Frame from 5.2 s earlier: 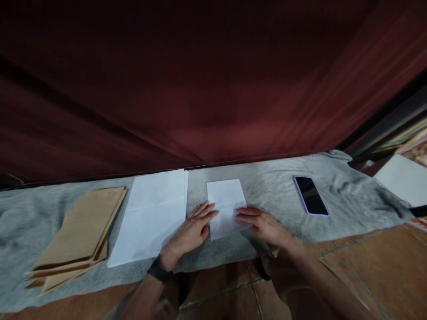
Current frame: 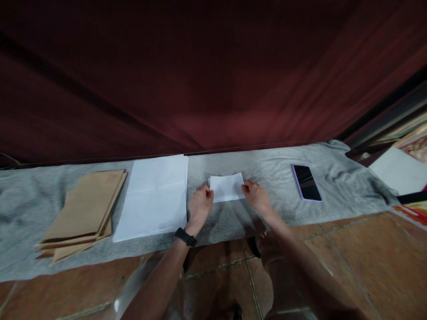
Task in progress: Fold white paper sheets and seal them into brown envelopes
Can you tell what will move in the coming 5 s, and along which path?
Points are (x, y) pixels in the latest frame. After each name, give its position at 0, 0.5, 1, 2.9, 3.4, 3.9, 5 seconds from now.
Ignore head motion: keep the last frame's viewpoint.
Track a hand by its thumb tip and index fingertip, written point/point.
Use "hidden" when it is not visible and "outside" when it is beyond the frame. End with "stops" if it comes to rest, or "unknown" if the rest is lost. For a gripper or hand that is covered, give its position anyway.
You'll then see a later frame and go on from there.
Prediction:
left hand: (210, 192)/(211, 195) (211, 192)/(210, 194) (211, 192)/(207, 191) (238, 212)/(238, 195) (237, 212)/(238, 196) (238, 212)/(237, 194) (216, 199)/(211, 185)

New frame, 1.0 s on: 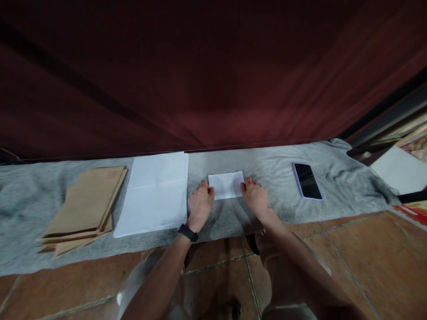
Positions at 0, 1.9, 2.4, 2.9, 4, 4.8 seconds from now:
left hand: (211, 189)/(208, 188) (238, 210)/(238, 193) (237, 209)/(238, 193) (238, 209)/(238, 192) (216, 196)/(211, 182) (214, 192)/(212, 179)

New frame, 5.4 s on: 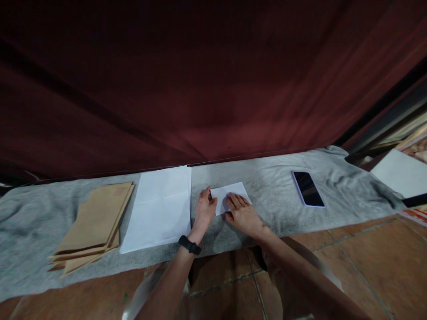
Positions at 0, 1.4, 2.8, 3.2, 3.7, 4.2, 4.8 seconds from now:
left hand: (214, 198)/(212, 188) (215, 199)/(214, 186) (227, 220)/(221, 202) (226, 212)/(228, 195) (223, 208)/(220, 194) (222, 209)/(218, 195) (222, 196)/(227, 191)
right hand: (228, 213)/(226, 199) (245, 196)/(239, 188) (243, 206)/(243, 193) (228, 206)/(224, 194) (237, 201)/(237, 189) (244, 196)/(242, 194) (232, 209)/(227, 202)

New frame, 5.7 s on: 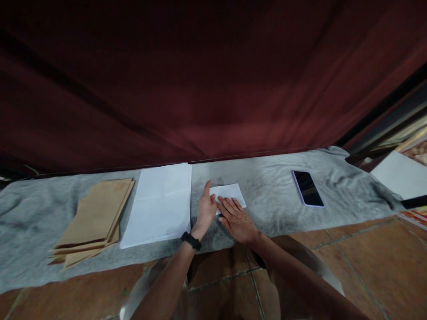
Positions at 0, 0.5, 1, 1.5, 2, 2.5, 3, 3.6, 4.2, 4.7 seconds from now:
left hand: (213, 195)/(209, 182) (231, 215)/(225, 196) (233, 230)/(224, 207) (226, 226)/(216, 205) (220, 215)/(217, 200) (215, 213)/(213, 199) (219, 213)/(224, 199) (224, 213)/(231, 201) (222, 211)/(226, 199) (218, 204)/(214, 191)
right hand: (221, 219)/(216, 205) (225, 221)/(218, 206) (232, 215)/(230, 200) (239, 209)/(240, 193) (227, 204)/(224, 193) (234, 199)/(237, 186) (237, 197)/(242, 188) (244, 198)/(244, 201) (226, 203)/(223, 194) (228, 204)/(228, 191)

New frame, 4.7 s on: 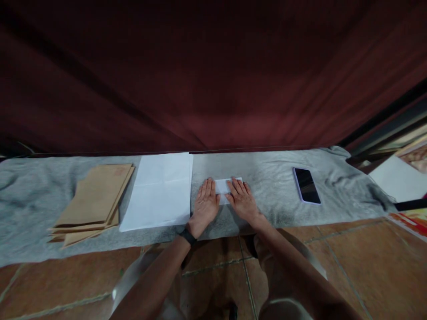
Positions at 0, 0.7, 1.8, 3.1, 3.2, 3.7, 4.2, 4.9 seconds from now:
folded white paper sheet: (225, 190) (227, 190) (235, 179) (228, 192) (225, 191) stops
left hand: (218, 195)/(214, 182) (208, 189)/(211, 180) (216, 181)/(213, 175) (221, 194)/(224, 185) (231, 205)/(233, 192) (233, 216)/(234, 199) (232, 221)/(223, 200) (224, 224)/(217, 202)
right hand: (227, 196)/(228, 183) (220, 211)/(218, 196) (246, 177)/(236, 176) (242, 196)/(245, 194) (241, 194)/(243, 190) (227, 205)/(226, 190) (234, 203)/(235, 188) (239, 196)/(239, 183)

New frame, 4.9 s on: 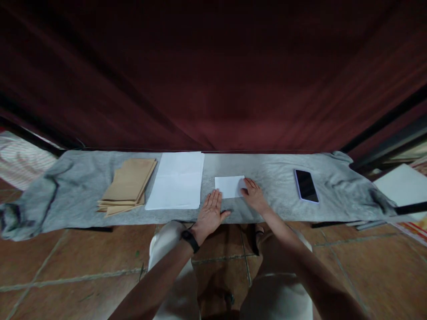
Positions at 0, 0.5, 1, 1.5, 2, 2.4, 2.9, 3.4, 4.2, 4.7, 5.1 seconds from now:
folded white paper sheet: (231, 187) (231, 187) (233, 189) (249, 181) (231, 189) (229, 194) (233, 191) stops
left hand: (229, 211)/(223, 193) (202, 198)/(201, 186) (125, 194)/(114, 196) (190, 186)/(190, 184) (225, 195)/(225, 191) (221, 191)/(226, 186) (226, 181)/(230, 177) (241, 214)/(239, 198) (163, 186)/(156, 177) (126, 195)/(111, 188) unknown
right hand: (243, 190)/(243, 179) (237, 190)/(237, 176) (242, 187)/(242, 182) (247, 183)/(245, 181) (222, 204)/(221, 202) (240, 186)/(239, 178) (246, 188)/(245, 180) (247, 189)/(248, 181) stops

